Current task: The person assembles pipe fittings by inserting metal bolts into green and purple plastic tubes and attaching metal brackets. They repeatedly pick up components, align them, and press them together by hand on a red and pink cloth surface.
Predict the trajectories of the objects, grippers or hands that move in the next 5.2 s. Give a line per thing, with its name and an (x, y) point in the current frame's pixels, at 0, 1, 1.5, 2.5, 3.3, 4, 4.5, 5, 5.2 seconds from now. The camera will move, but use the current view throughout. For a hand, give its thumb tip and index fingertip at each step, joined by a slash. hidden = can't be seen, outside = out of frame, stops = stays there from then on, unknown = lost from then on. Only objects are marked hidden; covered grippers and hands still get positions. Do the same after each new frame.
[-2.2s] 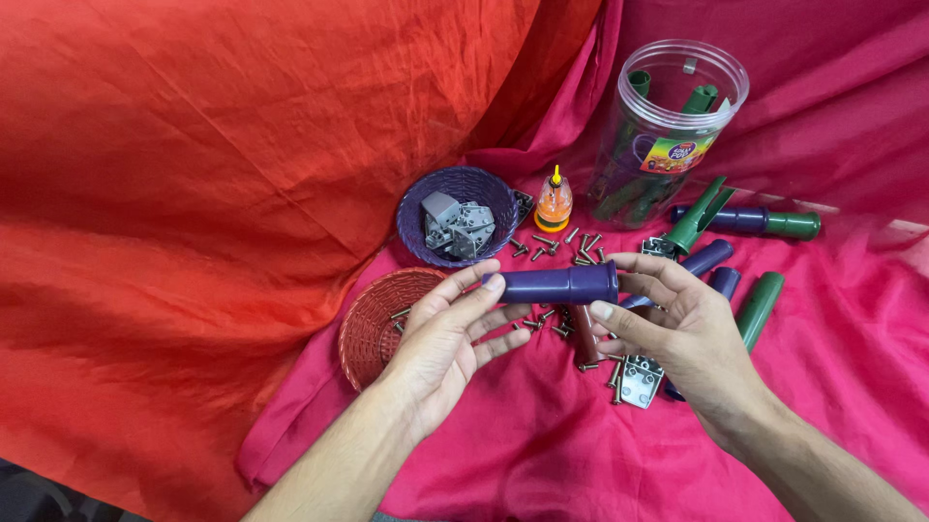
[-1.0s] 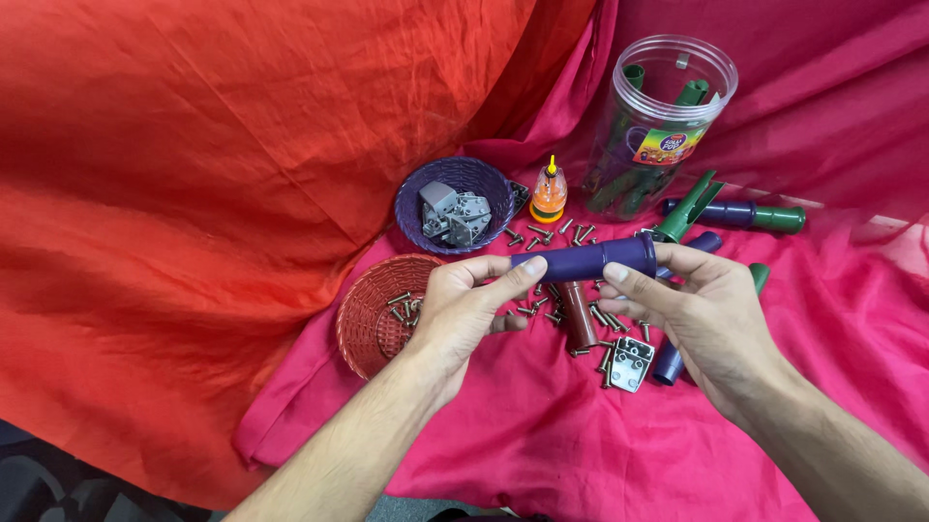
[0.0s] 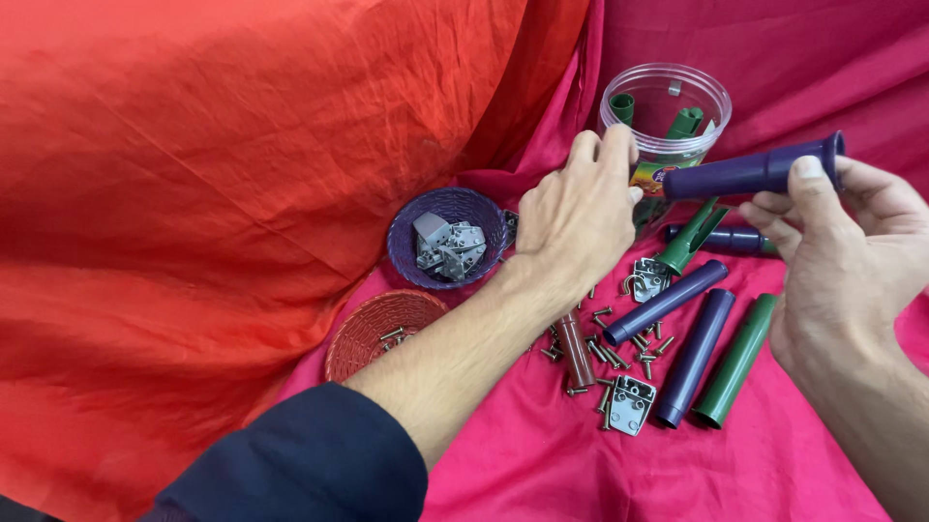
purple plastic tube with flared end: (752, 171) (711, 175) (696, 225) (655, 220) (620, 209) (601, 189) stops
clear plastic jar with colorful label: (658, 151) (656, 191) (657, 213) (664, 205) (633, 201) (625, 170) stops
reddish-brown plastic tube: (573, 347) (573, 347) (573, 347) (573, 347) (573, 347) (573, 347) (573, 347) (537, 328) (534, 323)
left hand: (631, 193)/(625, 152) (621, 245)/(625, 235) (633, 275)/(635, 260) (623, 266)/(631, 256) (609, 260)/(605, 249) (594, 262)/(594, 193) (503, 330)/(505, 289) (534, 386)/(536, 312) (528, 386)/(532, 310)
right hand: (812, 161)/(818, 165) (712, 189)/(766, 131) (673, 235)/(715, 198) (658, 263)/(635, 205) (676, 255)/(703, 196) (666, 284)/(704, 230) (588, 379)/(589, 304) (562, 403)/(560, 321) (573, 390)/(560, 321)

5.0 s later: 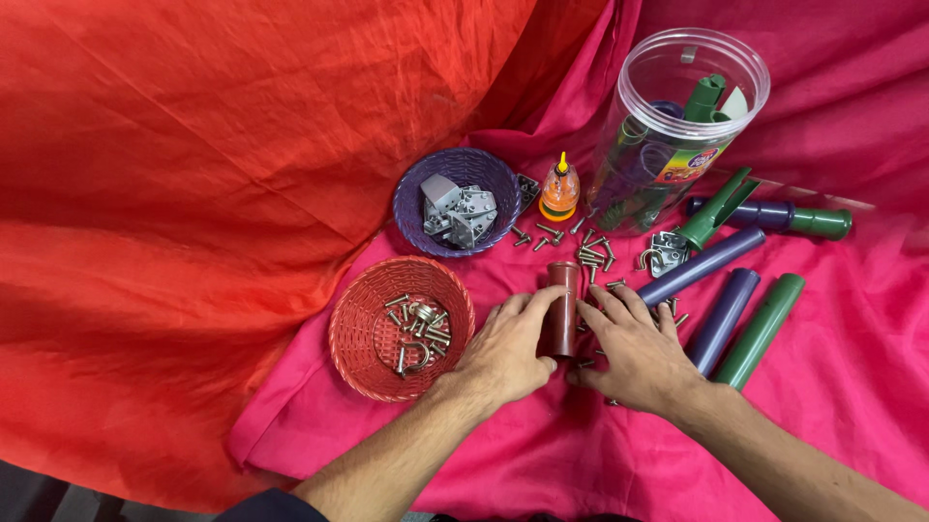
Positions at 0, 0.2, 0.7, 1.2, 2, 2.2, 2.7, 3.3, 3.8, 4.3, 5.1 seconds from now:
reddish-brown plastic tube: (562, 309) (559, 305) (561, 316) (556, 327) (546, 353) (546, 353) (546, 353) (546, 353) (546, 353) (546, 353) (569, 292)
small metal bolt: hidden hidden (583, 335) (577, 296) (574, 292) (572, 287) (580, 294) (579, 291) (586, 287) hidden hidden
left hand: (549, 364)/(556, 286) (541, 364)/(552, 284) (546, 368)/(551, 289) (569, 304)/(567, 284) (588, 291)/(580, 293) (578, 286)/(578, 290) (574, 280)/(572, 303) (575, 288)/(575, 310) (576, 287)/(572, 295) (567, 303)/(564, 308) (550, 327)/(537, 282)
right hand: (574, 382)/(579, 296) (587, 369)/(579, 296) (607, 343)/(589, 326) (585, 311)/(585, 290) (599, 302)/(588, 275) (595, 302)/(584, 272) (589, 281)/(576, 302) (588, 296)/(580, 292) (593, 288)/(583, 279) (616, 371)/(594, 324) (611, 344)/(600, 320)

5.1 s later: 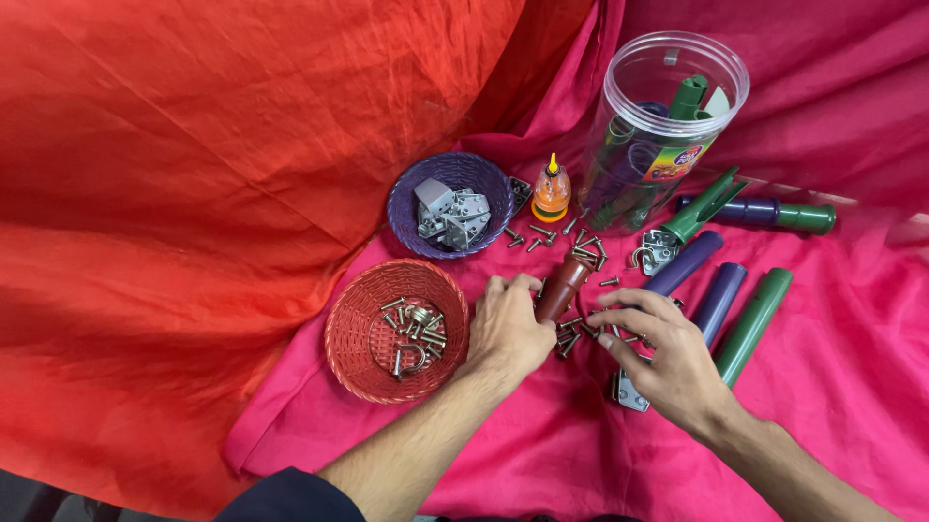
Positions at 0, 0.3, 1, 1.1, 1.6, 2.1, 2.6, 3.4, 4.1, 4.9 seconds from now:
reddish-brown plastic tube: (560, 291) (561, 294) (557, 283) (570, 277) (570, 277) (570, 277) (561, 277) (550, 329) stops
grey angle bracket: (520, 193) (520, 193) (520, 193) (520, 193) (520, 193) (514, 233) (532, 266) (573, 259) (594, 266) (599, 291)
left hand: (545, 328)/(531, 284) (540, 333)/(528, 300) (543, 293)/(533, 243) (553, 289)/(533, 227) (571, 272)/(542, 221) (566, 284)/(536, 254) (521, 291)/(524, 256) (561, 252)/(549, 244) (576, 283)/(561, 285) (562, 275)/(577, 270)
right hand: (606, 343)/(594, 320) (599, 345)/(582, 319) (584, 348)/(568, 321) (583, 344)/(567, 317) (583, 325)/(568, 306) (586, 313)/(574, 299) (581, 315)/(569, 301) (581, 277)/(588, 242) (591, 270)/(588, 249) (594, 302)/(599, 263)

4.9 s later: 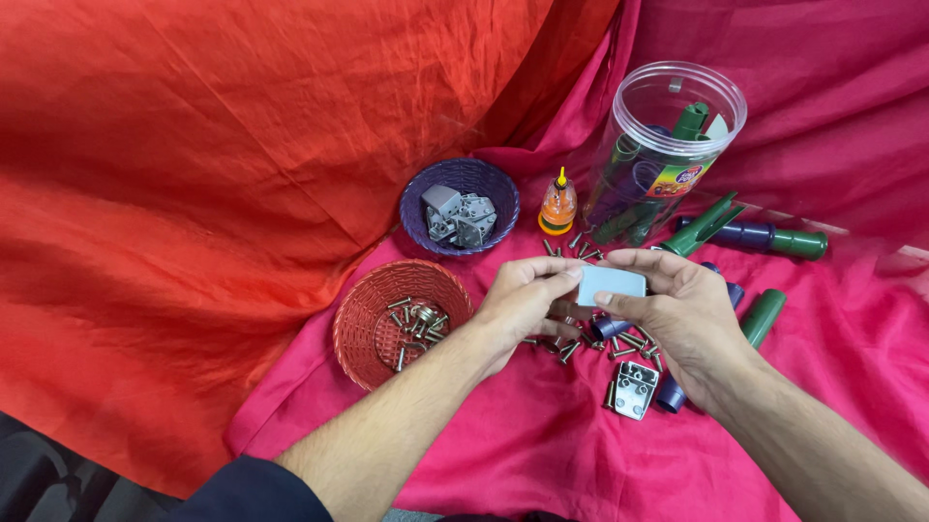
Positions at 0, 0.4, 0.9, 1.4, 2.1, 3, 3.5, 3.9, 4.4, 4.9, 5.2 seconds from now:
grey angle bracket: (610, 287) (586, 281) (600, 280) (602, 261) (595, 294) (610, 310) (596, 284) (599, 285) (608, 220) (587, 236) (573, 252)
left hand: (573, 272)/(587, 270) (582, 272)/(585, 268) (571, 268)/(586, 281) (580, 271)/(596, 271) (571, 296)/(581, 294) (498, 322)/(463, 278) (584, 301)/(579, 260) (584, 282)/(577, 266) (576, 236)/(573, 197) (567, 223)/(579, 226) (557, 252)/(559, 215)
right hand: (604, 297)/(610, 262) (612, 277)/(598, 269) (598, 300)/(603, 258) (596, 290)/(602, 258) (578, 325)/(594, 278) (619, 310)/(616, 310) (592, 282)/(587, 315) (610, 271)/(579, 292) (628, 206)/(589, 233) (592, 260)/(580, 237) (580, 287)/(582, 240)

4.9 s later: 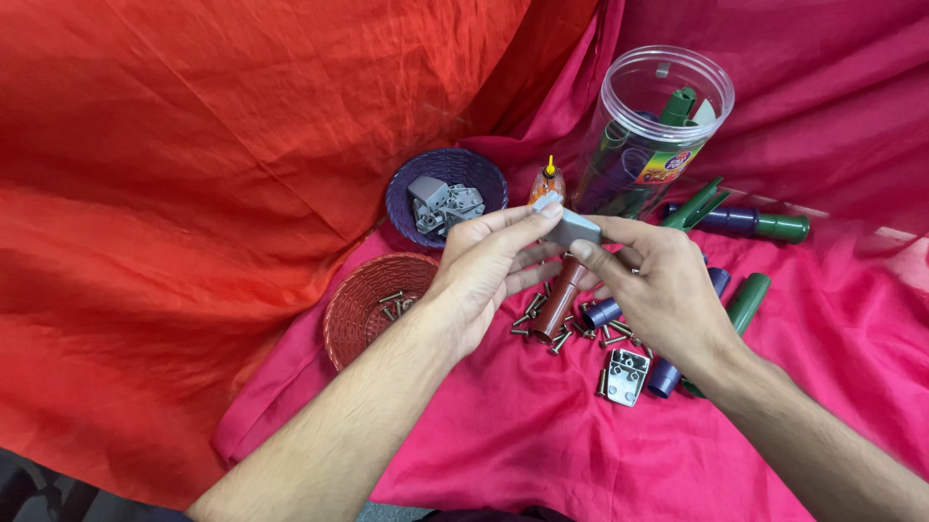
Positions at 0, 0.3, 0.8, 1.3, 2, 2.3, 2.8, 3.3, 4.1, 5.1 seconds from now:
grey angle bracket: (569, 225) (556, 242) (560, 238) (554, 256) (438, 222) (441, 219) (447, 230) stops
grey angle bracket: (626, 377) (626, 377) (626, 377) (626, 377) (626, 377) (626, 377) (626, 377) (626, 377) (612, 368) (538, 279)
left hand: (550, 212)/(562, 215) (540, 243)/(542, 206) (545, 240)/(544, 215) (530, 236)/(544, 262) (439, 225)/(441, 233) (451, 234)/(433, 218) (535, 310)/(517, 259) (532, 360)/(529, 313) (522, 329)/(531, 308) (542, 281)/(545, 258)
right hand: (575, 249)/(564, 227) (564, 276)/(565, 230) (580, 248)/(574, 229) (576, 254)/(569, 239) (588, 270)/(575, 261) (588, 271)/(576, 259) (576, 291)/(572, 286) (580, 373)/(569, 329) (629, 347)/(599, 329) (570, 272)/(568, 269)

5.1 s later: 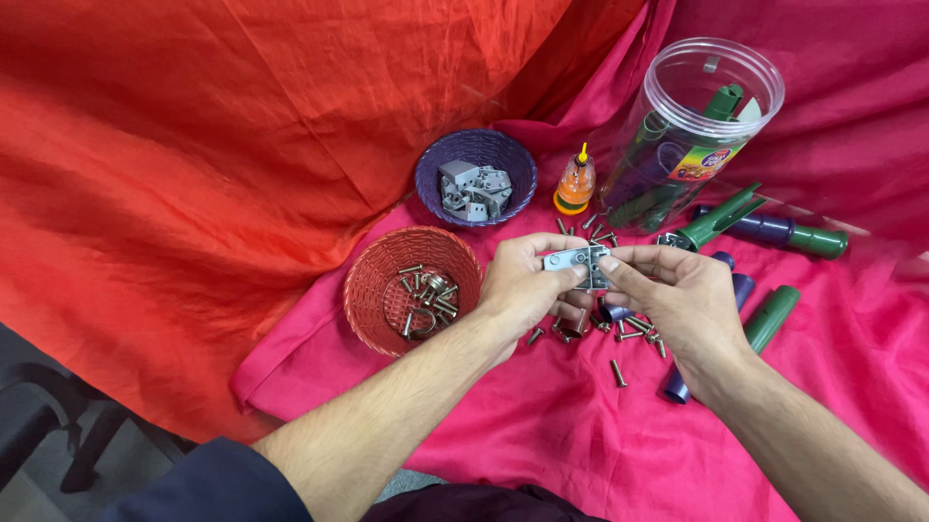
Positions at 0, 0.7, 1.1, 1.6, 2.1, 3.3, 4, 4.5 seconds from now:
grey angle bracket: (578, 267) (613, 252) (594, 230) (619, 224) (641, 217) (602, 227) (611, 267) (620, 248)
left hand: (581, 270)/(585, 247) (603, 257)/(613, 225) (560, 222)/(606, 185) (570, 212)/(593, 170) (602, 231)/(608, 204) (581, 216)/(589, 225) (584, 256)/(576, 253) (595, 259)/(612, 223)
right hand: (612, 263)/(609, 261) (635, 245)/(628, 232) (620, 249)/(613, 219) (611, 252)/(629, 211) (639, 230)/(646, 202) (590, 268)/(605, 199) (599, 265)/(591, 238) (612, 249)/(624, 236)

